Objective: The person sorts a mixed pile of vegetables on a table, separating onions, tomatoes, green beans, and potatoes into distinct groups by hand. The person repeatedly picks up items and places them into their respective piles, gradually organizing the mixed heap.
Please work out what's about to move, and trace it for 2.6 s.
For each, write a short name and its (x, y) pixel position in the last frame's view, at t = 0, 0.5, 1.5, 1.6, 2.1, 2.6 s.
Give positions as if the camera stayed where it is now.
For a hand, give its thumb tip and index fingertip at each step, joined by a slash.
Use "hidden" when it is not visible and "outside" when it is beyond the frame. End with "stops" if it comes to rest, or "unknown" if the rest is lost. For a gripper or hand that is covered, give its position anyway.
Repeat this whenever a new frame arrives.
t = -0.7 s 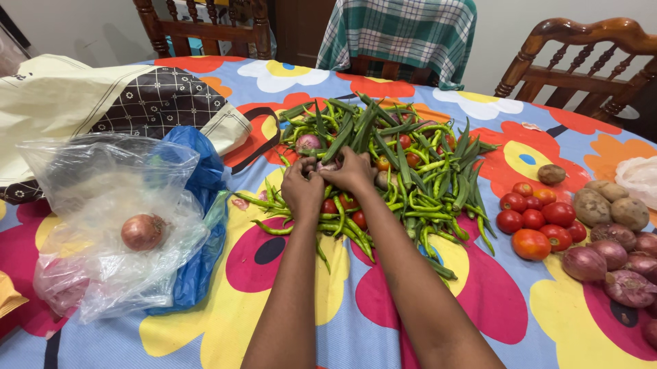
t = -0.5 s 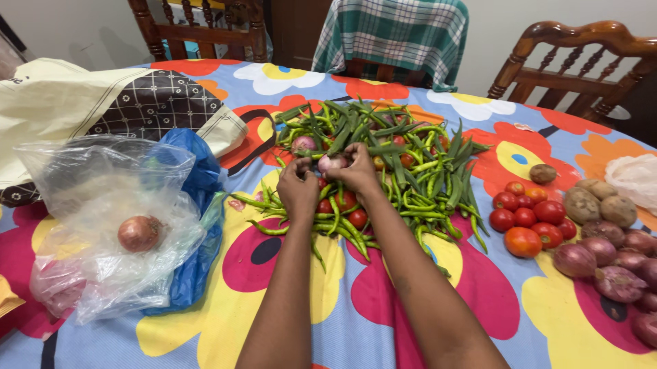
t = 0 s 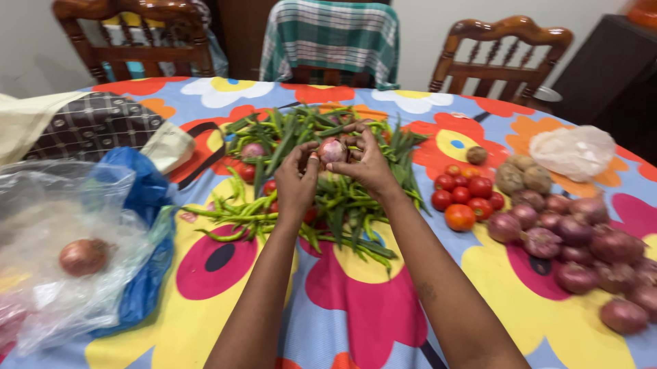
small pale purple onion: (332, 152) (471, 181) (560, 192) (559, 194) (555, 200) (555, 200)
left hand: (312, 156)/(313, 146) (467, 185)/(463, 171) (543, 205)/(546, 183) (525, 195)/(530, 177) (333, 160)/(333, 149) (230, 168)/(224, 154)
right hand: (331, 168)/(347, 131) (469, 195)/(478, 172) (562, 191)/(571, 175) (545, 189)/(546, 176) (376, 180)/(378, 171) (265, 162)/(258, 157)

